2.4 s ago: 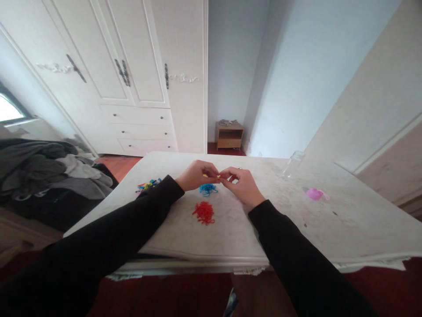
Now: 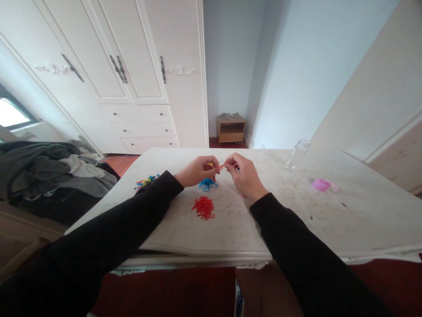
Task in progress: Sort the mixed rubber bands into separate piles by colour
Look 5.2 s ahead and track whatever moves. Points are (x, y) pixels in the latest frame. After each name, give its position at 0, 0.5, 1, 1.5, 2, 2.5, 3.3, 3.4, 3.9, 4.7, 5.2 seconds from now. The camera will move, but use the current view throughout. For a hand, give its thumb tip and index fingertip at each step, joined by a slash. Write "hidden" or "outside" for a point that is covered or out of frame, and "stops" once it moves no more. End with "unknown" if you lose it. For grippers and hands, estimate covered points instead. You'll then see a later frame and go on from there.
red rubber band: (222, 166) (223, 166) (227, 164) (211, 189) hidden hidden hidden hidden hidden hidden hidden
red rubber band: hidden hidden (217, 167) (216, 162) (214, 185) (213, 192) hidden hidden hidden hidden hidden
left hand: (223, 173)/(216, 171) (223, 171)/(215, 171) (219, 168)/(213, 168) (217, 164)/(213, 165) (215, 184)/(211, 185) (213, 195)/(214, 196) (216, 170)/(213, 173) (215, 167)/(213, 171) (214, 165)/(211, 169) (170, 190)/(164, 188) (160, 186)/(165, 189)
right hand: (226, 165)/(226, 168) (229, 164)/(230, 168) (235, 161)/(235, 164) (213, 185)/(213, 186) (220, 172)/(227, 182) (221, 170)/(228, 183) (209, 186)/(216, 196) (207, 190)/(212, 198) (210, 183)/(221, 191) (220, 180)/(227, 187) (220, 181)/(229, 188)

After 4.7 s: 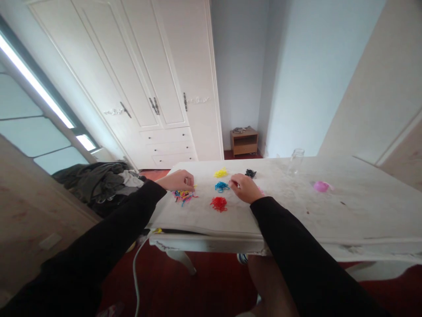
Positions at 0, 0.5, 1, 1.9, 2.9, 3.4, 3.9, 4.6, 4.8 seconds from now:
left hand: (195, 190)/(191, 189) (187, 189)/(190, 191) (187, 181)/(190, 184) (190, 182)/(190, 185) (193, 180)/(190, 182) (193, 181)/(189, 181) (192, 181)/(191, 181) (232, 176)/(231, 175) (234, 175)/(233, 174)
right hand: (230, 182)/(235, 188) (230, 183)/(237, 188) (230, 183)/(238, 189) (230, 183)/(237, 189) (231, 183)/(237, 189) (230, 184)/(236, 190) (230, 184)/(236, 190) (227, 180)/(230, 179) (232, 176)/(232, 178)

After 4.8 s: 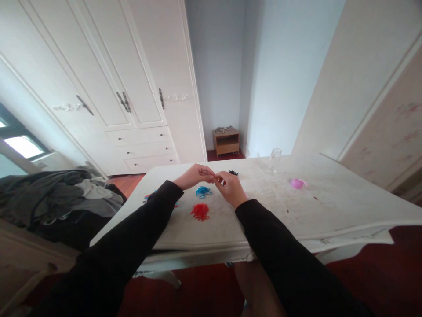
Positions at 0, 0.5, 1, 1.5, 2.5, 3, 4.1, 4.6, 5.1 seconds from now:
yellow rubber band: hidden (212, 178) (214, 176) (215, 176) (218, 177) (217, 178) (198, 176) hidden hidden
red rubber band: hidden hidden hidden hidden hidden hidden (223, 173) (213, 179) (211, 187)
left hand: (216, 179)/(214, 178) (212, 183)/(211, 179) (216, 182)/(218, 177) (216, 178)/(214, 178) (219, 180)/(213, 180) (218, 180)/(214, 180) (198, 174)/(199, 176) (215, 179)/(216, 174) (216, 180)/(216, 170)
right hand: (214, 180)/(213, 182) (214, 179)/(212, 182) (215, 178)/(214, 179) (216, 177)/(215, 179) (217, 179)/(218, 176) (219, 177)/(217, 174) (221, 177)/(221, 172) (214, 180)/(214, 180) (211, 183)/(213, 181)

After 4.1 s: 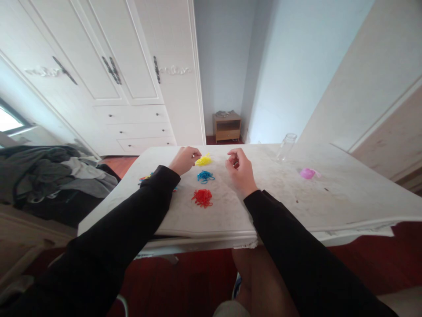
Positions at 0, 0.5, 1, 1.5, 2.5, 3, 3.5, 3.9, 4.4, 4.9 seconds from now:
red rubber band: (229, 157) (218, 163) (215, 172) (207, 191) hidden hidden hidden hidden hidden hidden
left hand: (200, 157)/(201, 160) (220, 164)/(220, 158) (222, 164)/(221, 153) (211, 148)/(212, 151) (166, 170)/(163, 170) (163, 196)/(162, 198) (167, 184)/(168, 187) (171, 191)/(175, 190) (168, 187)/(170, 189) (167, 182)/(165, 182)
right hand: (228, 162)/(228, 156) (219, 165)/(219, 164) (216, 168)/(217, 166) (207, 191)/(207, 191) (215, 177)/(217, 180) (215, 177)/(219, 181) stops

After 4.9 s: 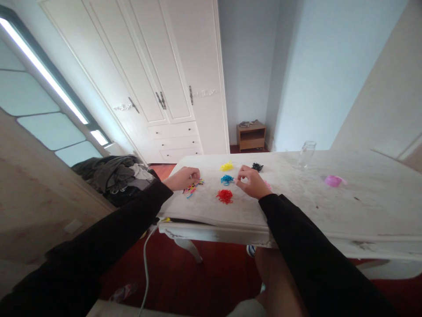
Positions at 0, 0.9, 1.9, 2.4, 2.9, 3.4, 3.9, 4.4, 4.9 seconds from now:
red rubber band: hidden (213, 174) (237, 169) (233, 175) (227, 190) hidden hidden hidden hidden
pink rubber band: hidden (213, 174) (235, 169) (232, 167) (233, 169) (235, 170) (237, 171) (241, 169) (257, 168)
blue rubber band: hidden hidden hidden (233, 164) (234, 166) (235, 167) (236, 172) (232, 177) (233, 178)
left hand: (198, 182)/(197, 182) (212, 177)/(212, 176) (235, 170)/(235, 170) (234, 166)/(232, 167) (234, 168)/(234, 169) (235, 170)/(234, 170) (239, 173)/(235, 174) (229, 176)/(233, 177) (229, 177)/(234, 179)
right hand: (236, 180)/(239, 185) (238, 176)/(237, 177) (239, 170)/(237, 172) (233, 175)/(233, 176) (229, 190)/(224, 190) (235, 173)/(235, 174) (238, 172)/(238, 174) (246, 168)/(247, 172) (261, 167)/(262, 170)

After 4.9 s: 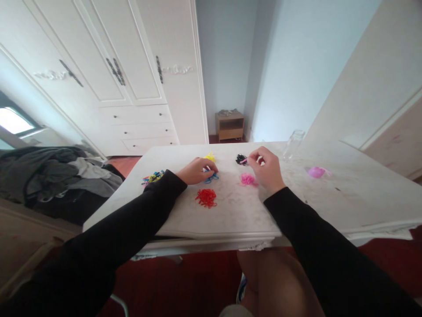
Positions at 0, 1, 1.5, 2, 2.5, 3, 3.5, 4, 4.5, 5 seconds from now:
left hand: (211, 173)/(217, 176) (205, 156)/(209, 156) (160, 174)/(159, 170) (157, 175)/(157, 176) (160, 179)/(161, 178) (155, 173)/(156, 176) (152, 177)/(155, 177) (157, 180)/(153, 179) (158, 176)/(159, 174) (159, 173)/(158, 175)
right hand: (249, 161)/(250, 165) (255, 165)/(256, 171) (257, 166)/(258, 168) (257, 167)/(259, 169) (257, 168)/(259, 171) stops

